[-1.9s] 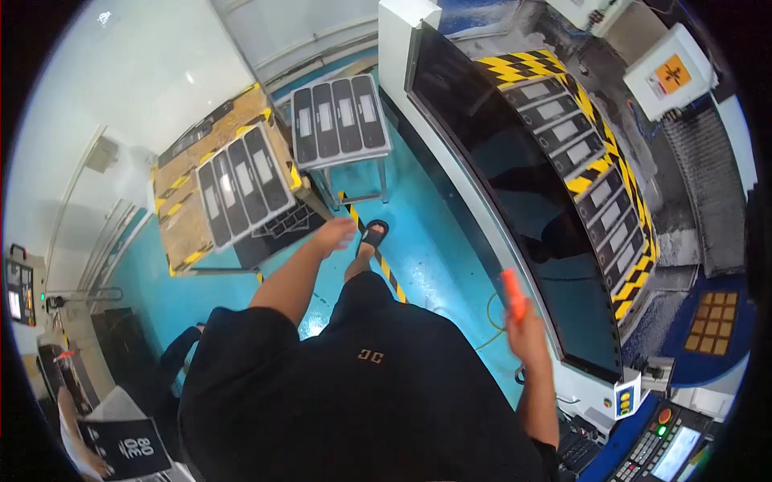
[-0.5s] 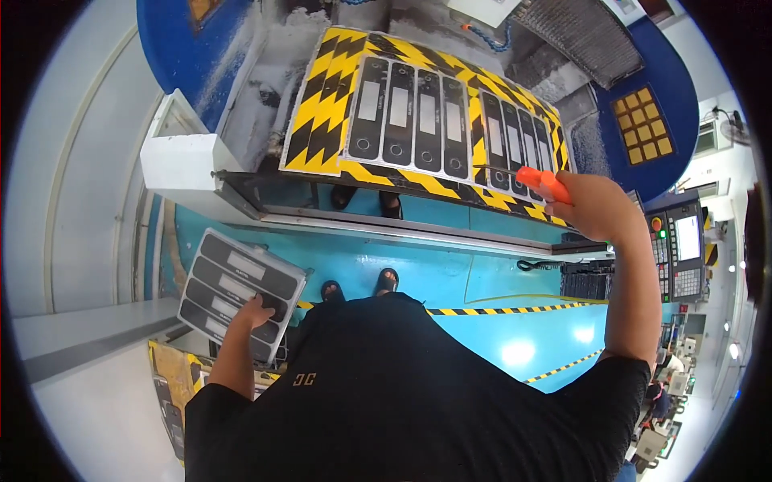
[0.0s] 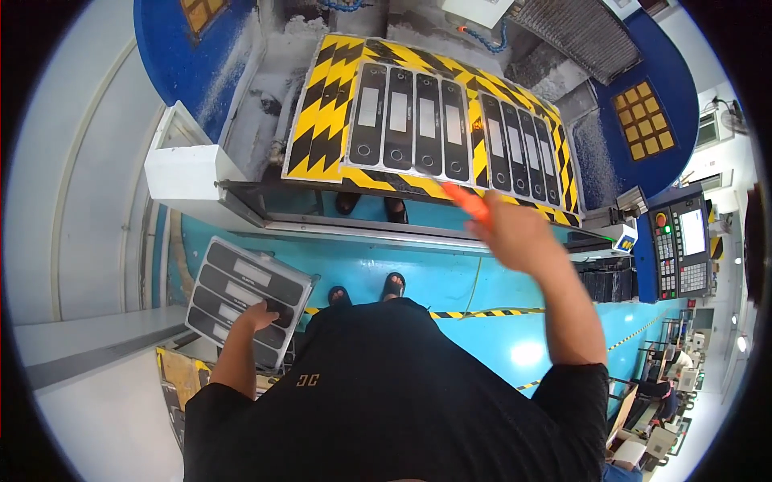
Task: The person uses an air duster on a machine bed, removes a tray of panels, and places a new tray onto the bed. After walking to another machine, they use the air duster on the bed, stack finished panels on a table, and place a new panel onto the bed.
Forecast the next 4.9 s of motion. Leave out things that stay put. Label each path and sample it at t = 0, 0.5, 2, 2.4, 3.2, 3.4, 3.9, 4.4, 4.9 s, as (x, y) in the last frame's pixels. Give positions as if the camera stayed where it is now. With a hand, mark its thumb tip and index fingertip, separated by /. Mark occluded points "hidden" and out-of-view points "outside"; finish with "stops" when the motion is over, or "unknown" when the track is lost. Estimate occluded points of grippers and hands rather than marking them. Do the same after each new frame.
orange air duster gun: (468, 202) (459, 153) (416, 97) (429, 196) (525, 122) (430, 117) (491, 186) (548, 218) (521, 249)
clear sheet of four black panels: (410, 120) (410, 120) (410, 120) (410, 120) (410, 120) (410, 120) (410, 120) (423, 115) (527, 148)
left hand: (278, 314)/(264, 303) (278, 310)/(262, 298) (277, 310)/(265, 301) (274, 312)/(262, 304) (311, 267)/(305, 251) (371, 158)/(372, 152) (339, 140)/(330, 141) (338, 135)/(334, 138) (378, 189)/(373, 180)
right hand: (474, 226)/(491, 206) (461, 165)/(479, 159) (414, 115)/(432, 108) (446, 217)/(459, 198) (519, 138)/(526, 139) (430, 135)/(445, 131) (501, 203)/(511, 190) (551, 234)/(558, 226) (512, 263)/(515, 241)

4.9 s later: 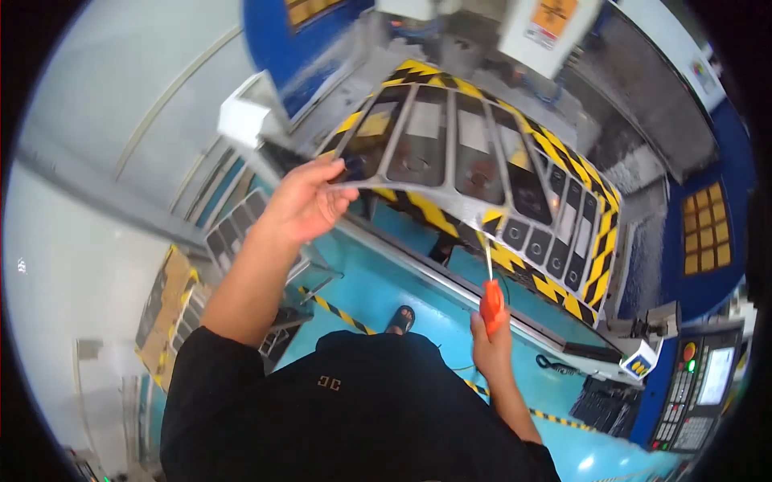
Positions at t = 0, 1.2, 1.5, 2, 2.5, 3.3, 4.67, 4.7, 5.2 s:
orange air duster gun: (492, 305) (429, 359) (431, 365) (413, 400) (567, 382) (596, 322) (592, 281) (589, 276) (578, 233)
clear sheet of four black panels: (446, 145) (209, 349) (213, 345) (210, 339) stops
left hand: (335, 162)/(338, 156) (225, 393)/(228, 398) (227, 395)/(227, 405) (319, 316)/(321, 310) (380, 301)/(382, 297) (333, 306)/(335, 304) (348, 295)/(348, 292) (351, 293)/(350, 290) (334, 300)/(337, 295)
right hand: (477, 314)/(490, 294) (421, 369)/(435, 368) (425, 375)/(439, 380) (405, 417)/(424, 401) (551, 402)/(557, 388) (592, 338)/(609, 337) (571, 285)/(586, 291) (577, 284)/(591, 290) (568, 241)/(580, 250)

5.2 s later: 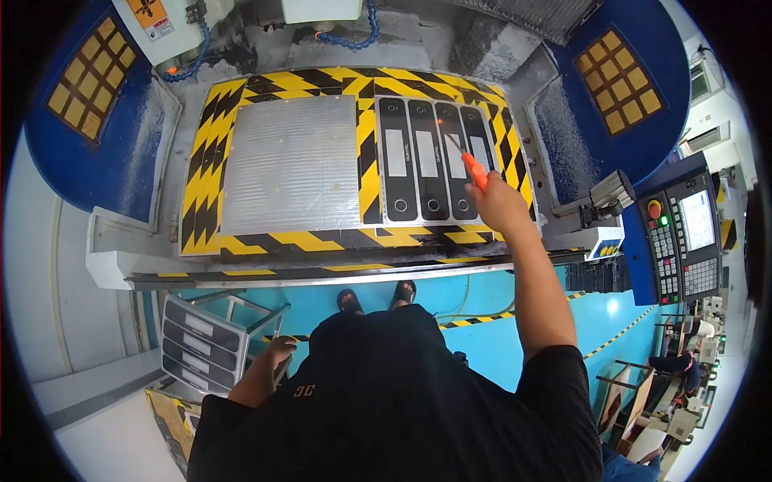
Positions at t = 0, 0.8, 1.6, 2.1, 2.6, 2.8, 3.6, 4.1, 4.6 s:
orange air duster gun: (475, 172) (528, 202) (555, 224) (499, 158) (537, 283) (561, 269) (570, 257) (454, 335) (363, 385)
clear sheet of four black panels: (439, 159) (439, 159) (439, 159) (439, 159) (439, 159) (437, 159) (442, 154) (359, 230) (202, 424)
left hand: (297, 347)/(297, 340) (291, 346)/(294, 345) (322, 333)/(320, 326) (399, 212)/(391, 204) (376, 199)/(372, 205) (371, 200)/(368, 206) (400, 194)/(393, 182) (280, 381)/(273, 349) outside/(238, 481)
right hand: (469, 188)/(487, 187) (521, 222)/(538, 217) (551, 242)/(563, 232) (497, 175)/(509, 171) (544, 296)/(556, 284) (566, 286)/(576, 273) (568, 274)/(569, 267) (468, 328)/(447, 347) (360, 391)/(368, 388)

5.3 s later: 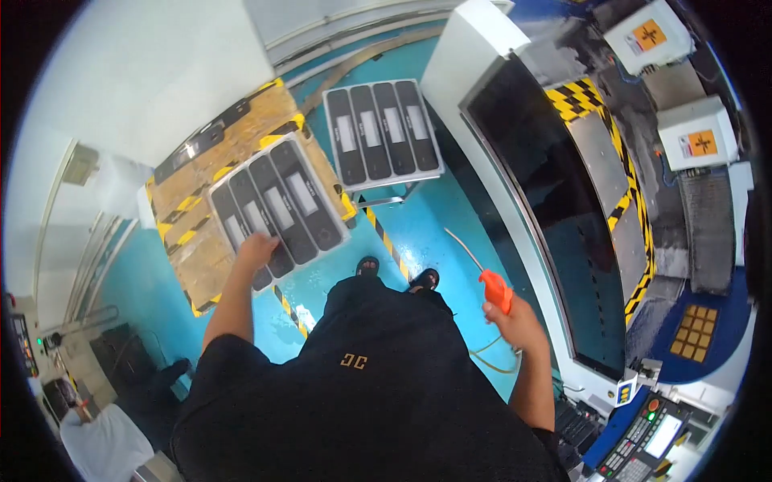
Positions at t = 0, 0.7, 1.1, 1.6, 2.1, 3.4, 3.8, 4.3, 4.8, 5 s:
orange air duster gun: (496, 292) (649, 285) (620, 217) (629, 161) (621, 234) (617, 278) (636, 232) (643, 298) (623, 313) (626, 319)
clear sheet of four black panels: (275, 208) (236, 171) stops
left hand: (276, 246)/(270, 250) (392, 176)/(392, 174) (383, 191)/(376, 164) (383, 190)/(374, 167) (381, 190)/(374, 169) (368, 188)/(380, 170) (365, 189)/(365, 162) (366, 189)/(367, 161) (365, 185)/(365, 164) (363, 187)/(362, 167)
right hand: (499, 290)/(508, 283) (632, 292)/(633, 296) (620, 226)/(622, 230) (612, 167)/(613, 175) (621, 252)/(628, 250) (618, 296)/(623, 303) (623, 241)/(626, 251) (630, 306)/(633, 316) (623, 321)/(626, 324) (623, 325)/(627, 331)

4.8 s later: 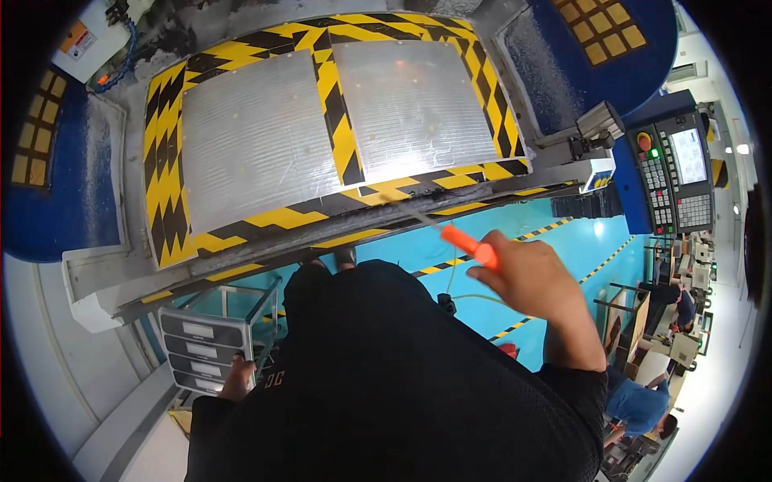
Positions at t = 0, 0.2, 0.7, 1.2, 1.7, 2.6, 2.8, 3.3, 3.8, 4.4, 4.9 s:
orange air duster gun: (469, 246) (484, 235) (515, 163) (497, 104) (271, 154) (300, 334) (276, 364) (540, 172) (558, 203) stops
clear sheet of four black panels: (203, 354) (203, 354) (203, 354) (203, 354) (203, 354) (203, 354) (203, 354) (210, 351) (212, 351) (216, 348) (216, 346)
left hand: (254, 365)/(237, 353) (256, 367)/(240, 355) (254, 366)/(238, 356) (255, 369)/(238, 355) (263, 362)/(236, 352) (259, 355)/(245, 349) (239, 356)/(234, 351) (225, 379)/(223, 383) (230, 366)/(232, 379) stops
right hand: (475, 275)/(490, 249) (485, 263)/(504, 245) (510, 182)/(529, 176) (485, 120)/(496, 118) (296, 171)/(315, 148) (335, 319)/(328, 286) (306, 350)/(304, 325) (540, 150)/(542, 147) (380, 273)/(380, 266) (242, 307)/(244, 302) (243, 303)/(247, 299)

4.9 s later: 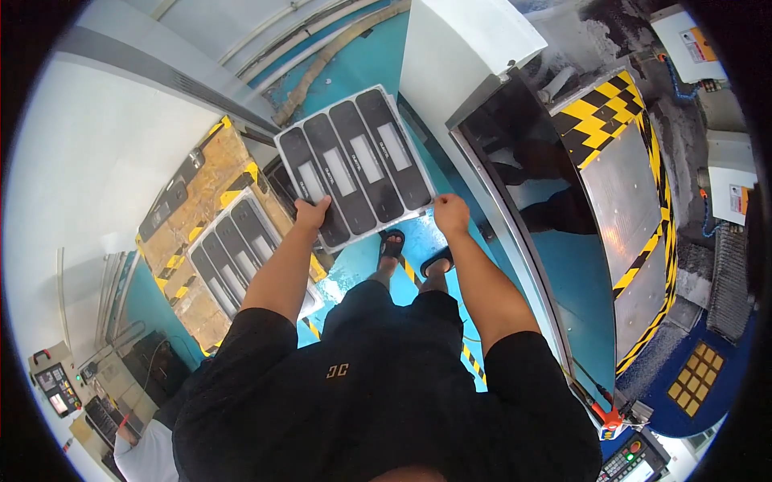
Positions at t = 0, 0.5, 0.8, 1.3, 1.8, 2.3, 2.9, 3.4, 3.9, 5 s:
clear sheet of four black panels: (353, 166) (349, 165) (348, 165) (357, 167) (353, 167) (348, 171) (387, 70) (646, 289) (576, 309) (568, 287)
left hand: (328, 196)/(302, 196) (327, 197)/(300, 199) (320, 189)/(287, 184) (290, 142)/(276, 139) (284, 136)/(276, 144) (267, 135)/(268, 138) (218, 179)/(227, 154) (403, 146)/(406, 88) (521, 203)/(531, 184) (497, 193)/(513, 190)
right hand: (438, 197)/(439, 199) (428, 194)/(431, 194) (426, 196)/(436, 192) (433, 208)/(441, 201) (431, 212)/(439, 203) (429, 218)/(440, 205) (388, 286)/(396, 242) (609, 370)/(625, 325) (599, 381)/(599, 345) (613, 362)/(606, 333)

